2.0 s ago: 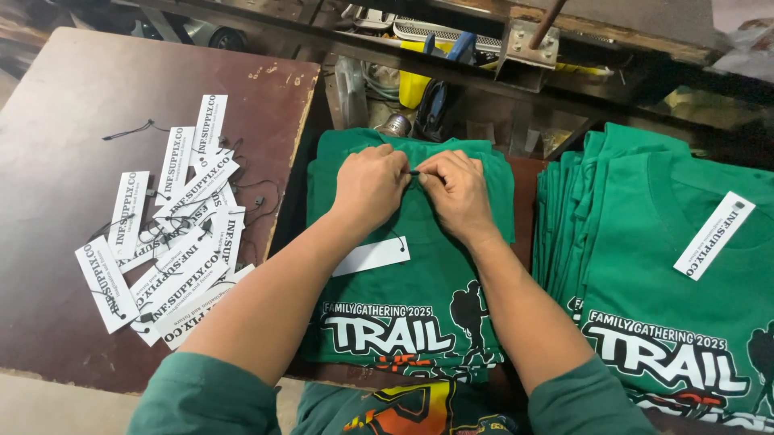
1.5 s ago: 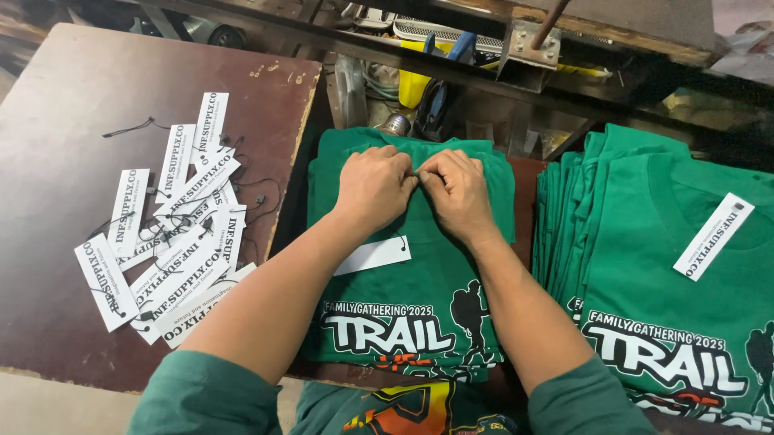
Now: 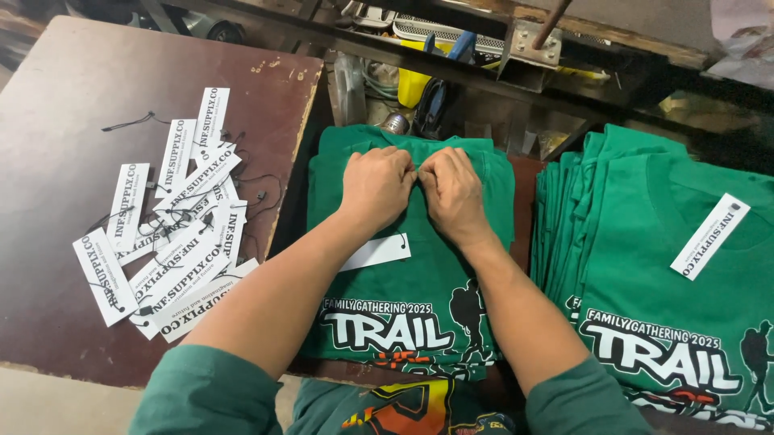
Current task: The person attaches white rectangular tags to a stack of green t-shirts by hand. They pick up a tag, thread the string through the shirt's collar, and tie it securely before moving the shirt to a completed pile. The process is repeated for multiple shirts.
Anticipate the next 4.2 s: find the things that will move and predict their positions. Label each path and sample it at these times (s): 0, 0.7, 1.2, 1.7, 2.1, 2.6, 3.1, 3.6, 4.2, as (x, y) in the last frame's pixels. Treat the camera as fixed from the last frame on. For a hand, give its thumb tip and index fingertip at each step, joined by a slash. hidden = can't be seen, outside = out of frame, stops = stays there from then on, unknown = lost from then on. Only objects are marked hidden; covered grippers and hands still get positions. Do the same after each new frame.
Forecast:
white hang tag with black string: (373, 253) (371, 252) (403, 268) (452, 202) (452, 202) (457, 203) (446, 204) (388, 152) (401, 194)
left hand: (412, 174)/(402, 175) (405, 158)/(404, 153) (396, 151)/(389, 151) (442, 157)/(429, 147) (435, 152)/(430, 145) (436, 126)/(420, 120) (490, 235)/(485, 236) (356, 138)/(348, 112) (403, 153)/(405, 156)
right hand: (418, 167)/(426, 178) (452, 152)/(448, 162) (515, 163)/(511, 165) (536, 177)/(529, 180) (551, 185)/(544, 191) (577, 178)/(579, 187) (594, 186)/(598, 196) (570, 188)/(565, 193) (571, 179)/(569, 186)

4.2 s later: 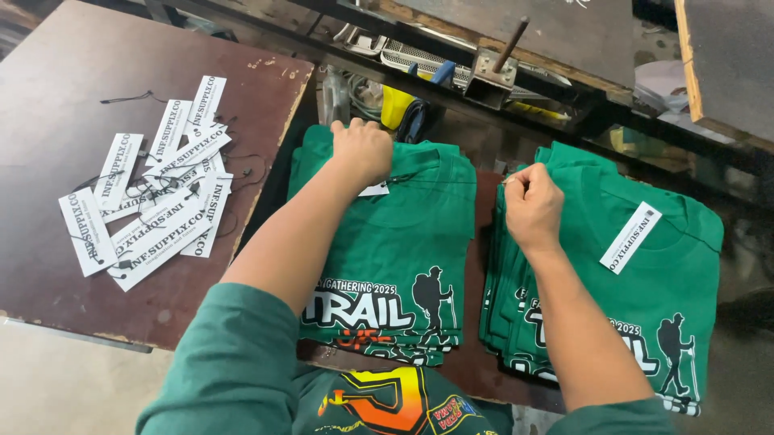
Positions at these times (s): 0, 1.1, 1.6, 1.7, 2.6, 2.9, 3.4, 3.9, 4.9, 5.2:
white hang tag with black string: (373, 187) (378, 198) (378, 198) (378, 198) (376, 196) (375, 196) (373, 195) (379, 197) (648, 235) (641, 240)
folded green printed t-shirt: (381, 242) (381, 242) (377, 245) (377, 243) (377, 233) (378, 234) (376, 232) (383, 234) (674, 286) (667, 283)
left hand: (377, 151)/(379, 155) (441, 332)/(451, 293) (429, 266)/(429, 258) (432, 277)/(434, 270) (360, 338)/(408, 304) (369, 336)/(403, 302) (392, 332)/(406, 289) (338, 310)/(378, 285) (644, 372)/(657, 352) (628, 373)/(645, 358)
right hand: (519, 182)/(517, 187) (492, 204)/(500, 204) (498, 268)/(489, 242) (494, 271)/(492, 233) (437, 210)/(453, 173) (435, 203)/(450, 167) (431, 205)/(450, 166) (439, 208)/(456, 173) (706, 260)/(726, 225) (703, 263)/(730, 232)

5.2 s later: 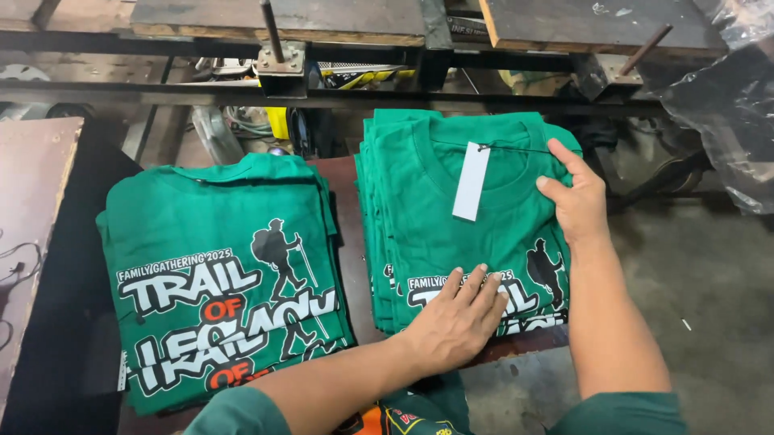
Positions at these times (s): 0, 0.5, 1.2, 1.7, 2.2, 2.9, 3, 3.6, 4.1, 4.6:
folded green printed t-shirt: (475, 222) (456, 223) (266, 205) stops
left hand: (491, 315)/(503, 294) (450, 192)/(431, 136) (301, 196)/(281, 151) (30, 224)/outside outside outside outside outside outside outside
right hand: (539, 180)/(552, 142) (491, 179)/(503, 142) (509, 153)/(517, 117) (205, 207)/(188, 172) outside outside outside (19, 232)/(33, 231) (8, 251)/outside outside

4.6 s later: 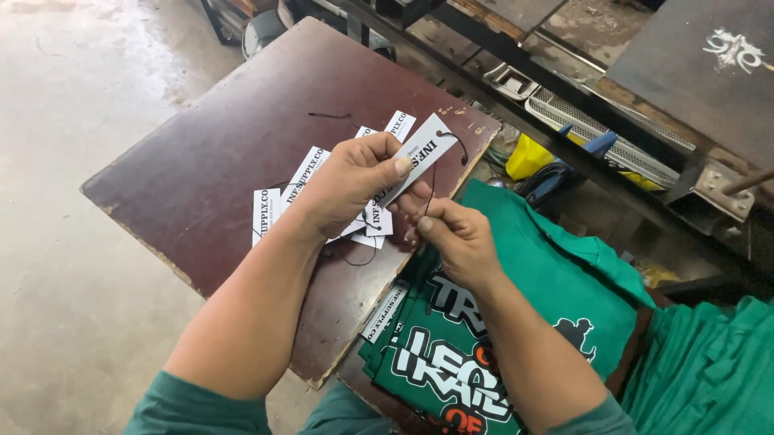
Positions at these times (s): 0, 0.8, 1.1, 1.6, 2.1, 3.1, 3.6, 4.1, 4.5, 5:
white hang tag with black string: (414, 160) (506, 299) (522, 310) (478, 304) (479, 305) (471, 304) (473, 304) (476, 299) (482, 330) (453, 340)
folded green printed t-shirt: (508, 302) (508, 302) (508, 302) (499, 307) (500, 315) (499, 315) (505, 312) (512, 313) (512, 332) (495, 330)
left hand: (421, 164)/(420, 175) (497, 309)/(499, 295) (537, 310)/(531, 261) (539, 214)/(536, 213) (534, 214)/(530, 217) (523, 208)/(523, 209) (530, 225)/(529, 228) (522, 224)/(532, 228) (523, 236)/(534, 238) (517, 215)/(517, 218)
right hand: (415, 219)/(407, 218) (594, 298)/(589, 287) (581, 288)/(576, 278) (577, 232)/(574, 220) (561, 227)/(567, 217) (589, 222)/(590, 216) (547, 309)/(546, 280) (509, 388)/(506, 381) outside (563, 311)/(571, 288)

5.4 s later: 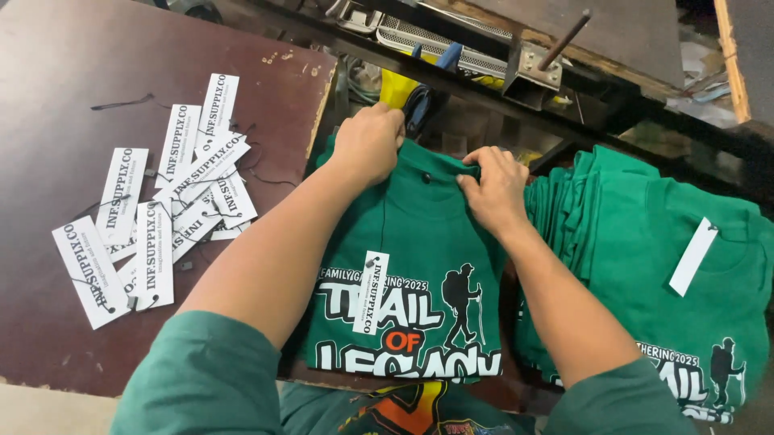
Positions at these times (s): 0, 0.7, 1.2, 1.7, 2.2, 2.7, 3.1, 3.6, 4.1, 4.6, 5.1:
left hand: (397, 137)/(395, 138) (420, 142)/(421, 147) (426, 155)/(423, 156) (422, 159)/(418, 159) (409, 147)/(408, 154) (407, 154)/(411, 155) (408, 161)/(407, 163) (410, 168)/(406, 170) (411, 165)/(407, 168) (414, 168)/(409, 169) (413, 173)/(407, 174)
right hand: (460, 181)/(468, 165) (422, 158)/(418, 161) (434, 150)/(428, 161) (432, 152)/(436, 162) (437, 189)/(439, 176) (430, 189)/(431, 182) (433, 181)/(435, 180) stops

